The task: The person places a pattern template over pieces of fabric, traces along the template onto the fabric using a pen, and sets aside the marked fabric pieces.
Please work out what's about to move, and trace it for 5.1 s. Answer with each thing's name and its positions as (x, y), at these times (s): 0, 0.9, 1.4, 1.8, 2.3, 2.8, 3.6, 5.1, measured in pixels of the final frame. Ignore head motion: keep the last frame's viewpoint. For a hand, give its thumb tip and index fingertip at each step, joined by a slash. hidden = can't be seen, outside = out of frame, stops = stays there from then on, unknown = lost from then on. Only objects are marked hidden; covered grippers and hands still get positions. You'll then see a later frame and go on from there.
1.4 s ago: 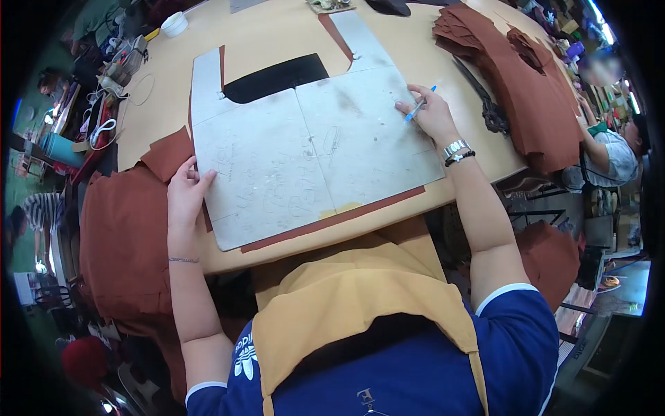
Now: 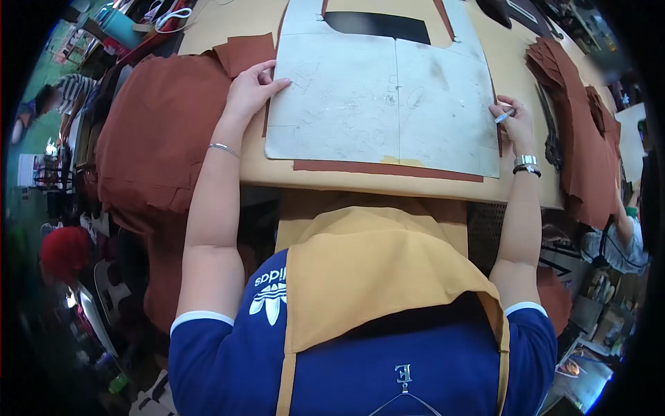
blue ballpoint pen: (505, 115) (515, 109) (474, 62) (436, 35) (427, 42) (412, 21) (350, 11) (418, 47)
left hand: (288, 83)/(274, 65) (303, 65)/(290, 39) (380, 57)/(377, 36) (380, 60)/(379, 39) (376, 59)/(372, 39) (356, 67)/(336, 39) (355, 67)/(332, 37) (392, 107)/(390, 85)
right hand: (491, 107)/(497, 99) (508, 89)/(502, 91) (452, 51)/(448, 45) (413, 32)/(415, 34) (406, 41)/(410, 42) (388, 18)/(388, 19) (328, 19)/(331, 18) (409, 75)/(413, 73)

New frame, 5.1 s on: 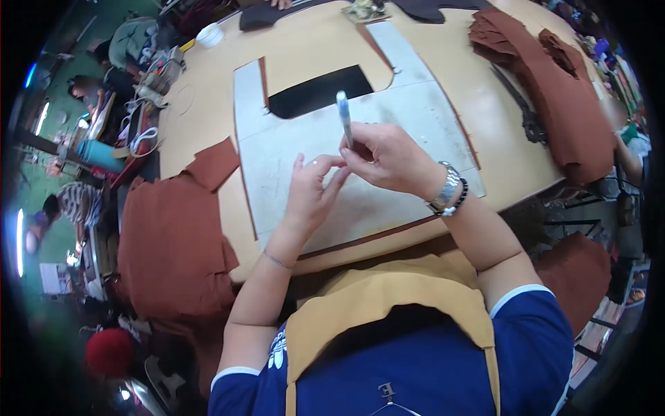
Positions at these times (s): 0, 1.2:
blue ballpoint pen: (345, 120) (369, 192)
left hand: (349, 181)/(341, 159) (362, 209)/(350, 203)
right hand: (346, 153)/(350, 148) (386, 233)/(376, 200)

